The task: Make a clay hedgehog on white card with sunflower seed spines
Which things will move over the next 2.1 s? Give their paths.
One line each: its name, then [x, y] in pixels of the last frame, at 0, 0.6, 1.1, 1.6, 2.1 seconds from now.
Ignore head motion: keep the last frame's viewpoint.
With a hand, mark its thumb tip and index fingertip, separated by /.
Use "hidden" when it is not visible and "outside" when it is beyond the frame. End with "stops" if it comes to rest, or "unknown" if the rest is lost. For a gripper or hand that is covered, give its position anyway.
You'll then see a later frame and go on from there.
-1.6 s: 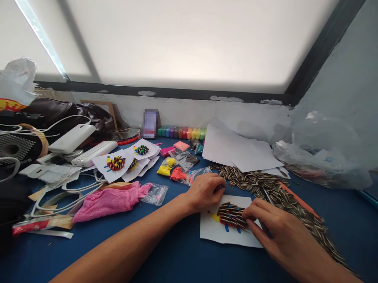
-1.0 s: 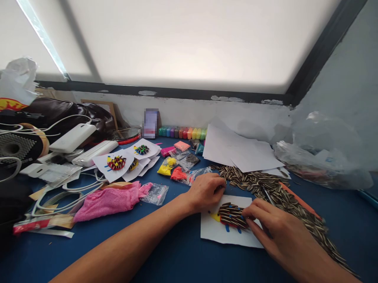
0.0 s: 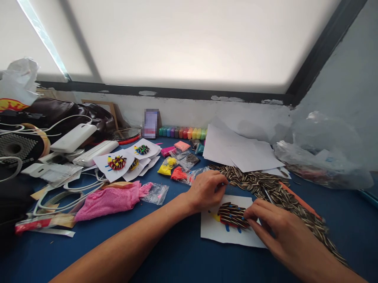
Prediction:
left hand: [221, 185]/[227, 186] [222, 185]/[227, 187] [218, 194]/[224, 196] [217, 194]/[222, 198] [216, 191]/[223, 195]
right hand: [250, 217]/[247, 224] [258, 212]/[257, 220] [256, 209]/[257, 216] [254, 205]/[250, 205] [248, 207]/[255, 219]

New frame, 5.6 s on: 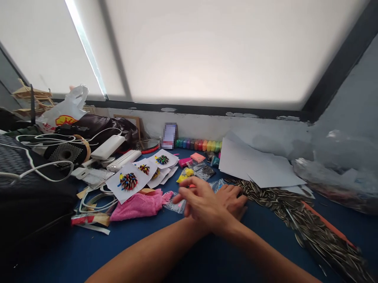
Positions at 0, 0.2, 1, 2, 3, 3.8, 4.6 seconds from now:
blank white paper sheet: [267, 171] [267, 171] [273, 170] [262, 212] [260, 210] [251, 250] [259, 241]

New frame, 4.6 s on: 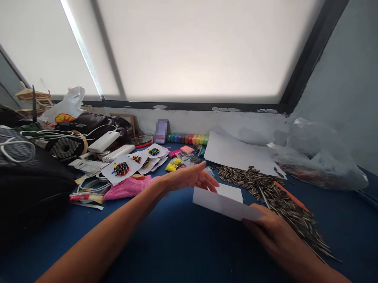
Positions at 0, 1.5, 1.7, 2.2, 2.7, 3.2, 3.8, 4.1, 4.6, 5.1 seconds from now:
blank white paper sheet: [223, 202] [224, 201] [223, 202] [222, 204] [228, 199] [232, 203] [240, 207] [242, 208] [249, 195] [250, 192]
left hand: [210, 163]/[220, 189] [222, 195]/[214, 184] [222, 194]/[215, 183] [221, 193]/[221, 189] [227, 183]/[226, 187] [232, 189]/[227, 193] [231, 189]/[228, 194] [233, 193]/[229, 196] [229, 182]/[228, 184] [232, 177]/[227, 180]
right hand: [245, 217]/[239, 225] [238, 198]/[237, 192] [238, 198]/[237, 192] [244, 195]/[241, 188] [244, 190]/[240, 196] [248, 189]/[246, 200] [253, 187]/[255, 199] [253, 187]/[249, 193] [267, 180]/[266, 188] [271, 179]/[269, 186]

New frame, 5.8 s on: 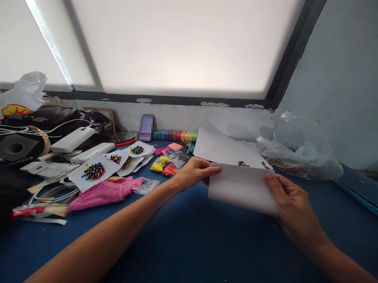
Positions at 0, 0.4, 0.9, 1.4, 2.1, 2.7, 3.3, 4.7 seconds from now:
left hand: [224, 168]/[217, 178] [220, 170]/[223, 163] [221, 172]/[220, 167] [223, 175]/[220, 168] [221, 172]/[210, 170] [220, 171]/[214, 175] [220, 167]/[219, 170] [221, 169]/[214, 168]
right hand: [264, 173]/[260, 182] [263, 174]/[259, 183] [263, 174]/[260, 185] [263, 174]/[259, 184] [263, 174]/[263, 186] [265, 174]/[266, 189] [266, 174]/[268, 189] [265, 174]/[265, 185]

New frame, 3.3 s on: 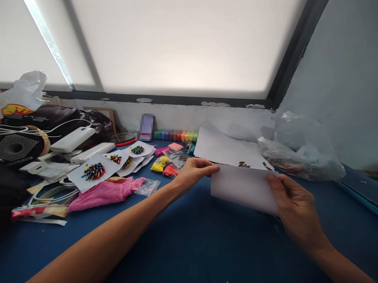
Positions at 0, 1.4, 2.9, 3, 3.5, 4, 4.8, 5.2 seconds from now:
blank white paper sheet: [244, 188] [243, 188] [245, 189] [244, 189] [243, 192] [240, 195] stops
right hand: [268, 175]/[269, 190] [267, 175]/[266, 186] [268, 175]/[266, 189] [267, 175]/[267, 189] [264, 174]/[260, 173] [259, 179]/[253, 177] stops

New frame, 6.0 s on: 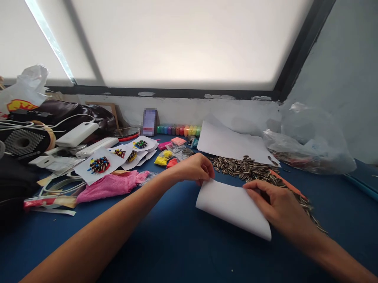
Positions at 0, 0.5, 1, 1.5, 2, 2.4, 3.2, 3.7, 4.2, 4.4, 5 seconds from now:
blank white paper sheet: [232, 207] [231, 210] [231, 211] [231, 211] [235, 213] [236, 212] [233, 216] stops
left hand: [206, 180]/[213, 181] [204, 183]/[212, 189] [205, 184]/[210, 189] [212, 189]/[219, 194] [223, 196]/[230, 201] [225, 196]/[231, 202] [235, 207]/[239, 198] [240, 221]/[239, 199] [241, 234]/[241, 198] [239, 234]/[241, 199] [235, 234]/[241, 199]
right hand: [245, 189]/[243, 193] [245, 193]/[239, 197] [244, 193]/[240, 196] [244, 194]/[240, 198] [248, 192]/[242, 195] [250, 189]/[241, 189] [257, 211]/[239, 199] [237, 226]/[234, 200] [234, 240]/[234, 199] [232, 240]/[234, 199] [239, 228]/[233, 199]

